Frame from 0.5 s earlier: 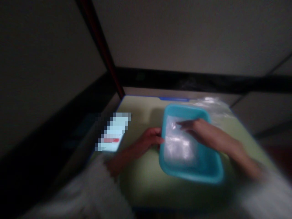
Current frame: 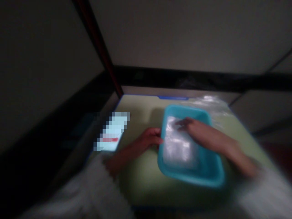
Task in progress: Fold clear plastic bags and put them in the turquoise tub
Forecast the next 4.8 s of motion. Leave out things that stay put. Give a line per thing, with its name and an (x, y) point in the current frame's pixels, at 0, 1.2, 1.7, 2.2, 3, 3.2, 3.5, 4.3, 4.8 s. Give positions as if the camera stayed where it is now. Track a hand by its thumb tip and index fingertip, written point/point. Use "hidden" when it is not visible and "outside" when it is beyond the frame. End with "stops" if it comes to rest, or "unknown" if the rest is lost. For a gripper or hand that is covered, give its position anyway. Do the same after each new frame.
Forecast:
turquoise plastic tub: (190, 146) (189, 146) (190, 146) (189, 145) (162, 109) (155, 107) (150, 105) stops
folded clear plastic bag: (180, 144) (180, 144) (180, 145) (180, 144) (161, 112) (154, 108) (150, 104) stops
clear plastic bag: (208, 108) (208, 108) (208, 108) (208, 108) (208, 108) (208, 108) (208, 108) (211, 117) (199, 134)
left hand: (164, 143)/(164, 141) (163, 142)/(165, 140) (163, 143)/(164, 140) (163, 141)/(164, 140) (149, 119)/(150, 116) (144, 114)/(144, 111) (141, 110)/(141, 109) (155, 129)/(154, 132) (162, 128)/(164, 133)
right hand: (186, 131)/(176, 133) (189, 137)/(173, 138) (183, 139)/(169, 134) (184, 138)/(171, 139) (196, 120)/(184, 117) (194, 116)/(185, 116) (196, 123)/(191, 122) (218, 113)/(217, 117) (204, 146)/(206, 147)

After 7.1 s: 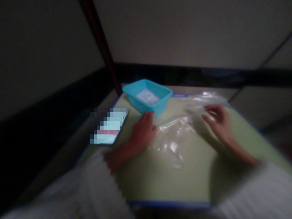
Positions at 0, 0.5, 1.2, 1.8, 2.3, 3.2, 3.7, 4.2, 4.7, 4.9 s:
clear plastic bag: (177, 133) (176, 132) (175, 131) (176, 129) (178, 127) (177, 128) (176, 136) (177, 142) (176, 142) (172, 143)
left hand: (154, 127)/(155, 115) (167, 140)/(171, 131) (159, 126)/(159, 117) (167, 140)/(169, 126) (168, 140)/(169, 127) (167, 139)/(170, 127) (166, 141)/(169, 128) (172, 145)/(176, 130) (168, 153)/(169, 128) (161, 152)/(163, 126)
right hand: (202, 115)/(207, 110) (182, 148)/(184, 142) (182, 145)/(185, 145) (187, 137)/(185, 137) (208, 120)/(206, 122) (176, 150)/(175, 155) (202, 161)/(201, 171) (173, 161)/(171, 128) (178, 172)/(174, 131) (180, 177)/(173, 133)

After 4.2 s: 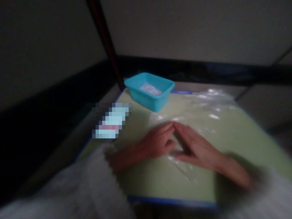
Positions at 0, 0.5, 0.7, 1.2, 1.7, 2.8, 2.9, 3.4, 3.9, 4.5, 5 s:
clear plastic bag: (182, 140) (179, 140) (175, 140) (178, 145) (179, 146) (176, 143) (176, 144) (177, 144) (175, 144) (175, 145) (176, 147)
left hand: (174, 143)/(180, 127) (170, 150)/(171, 125) (162, 149)/(166, 123) (160, 142)/(165, 122) (188, 132)/(186, 122) (160, 128)/(161, 117) (160, 129)/(161, 117) (160, 129)/(161, 117) (157, 125)/(160, 116) (157, 127)/(160, 116) (201, 147)/(201, 130)
right hand: (175, 159)/(174, 126) (180, 170)/(177, 129) (182, 175)/(176, 131) (187, 129)/(184, 112) (186, 130)/(182, 117) (188, 130)/(184, 115) (189, 130)/(186, 115) (196, 128)/(194, 114) (188, 152)/(188, 123) (202, 165)/(194, 128) (200, 165)/(191, 129)

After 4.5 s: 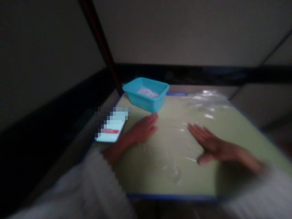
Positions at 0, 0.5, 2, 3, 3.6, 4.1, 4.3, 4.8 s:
left hand: (156, 128)/(158, 118) (197, 146)/(196, 129) (158, 131)/(158, 119) (172, 146)/(174, 132) (157, 130)/(158, 121) (160, 130)/(162, 132) (165, 135)/(165, 138) (168, 141)/(169, 142)
right hand: (199, 162)/(190, 128) (198, 163)/(188, 129) (191, 199)/(171, 189) (196, 203)/(175, 194) (209, 203)/(185, 192) (216, 181)/(207, 177) (212, 182)/(202, 181) (198, 159)/(195, 163)

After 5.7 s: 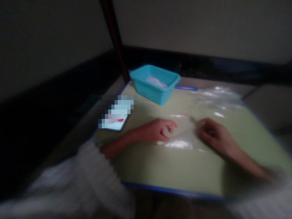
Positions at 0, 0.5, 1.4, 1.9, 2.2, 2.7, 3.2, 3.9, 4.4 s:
clear plastic bag: (184, 133) (184, 132) (185, 135) (187, 140) (202, 159) (185, 142) (184, 144) stops
left hand: (170, 141)/(176, 129) (182, 168)/(194, 148) (177, 138)/(182, 131) (178, 147)/(187, 140) (179, 129)/(191, 165) (165, 118)/(169, 121) (171, 130)/(178, 120) (173, 133)/(172, 120) (165, 118)/(164, 118)
right hand: (199, 132)/(198, 127) (201, 130)/(199, 127) (193, 140)/(195, 136) (204, 165)/(207, 165) unknown

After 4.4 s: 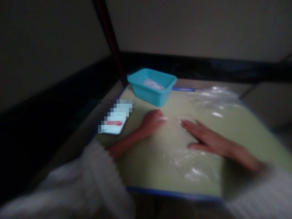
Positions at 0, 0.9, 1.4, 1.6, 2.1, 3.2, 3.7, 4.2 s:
clear plastic bag: (182, 146) (181, 144) (185, 142) (185, 142) (181, 133) (187, 136) (185, 137) (184, 137)
left hand: (164, 120)/(163, 119) (162, 117)/(160, 108) (171, 129)/(175, 121) (174, 134)/(176, 122) (168, 125)/(170, 117) (182, 151)/(186, 136) (171, 143)/(176, 124) (161, 127)/(166, 119)
right hand: (190, 148)/(182, 124) (190, 147)/(182, 123) (189, 136)/(186, 117) (191, 131)/(189, 116) (195, 157)/(193, 152) (194, 173)/(193, 178) (196, 186)/(196, 189) (205, 174)/(208, 179)

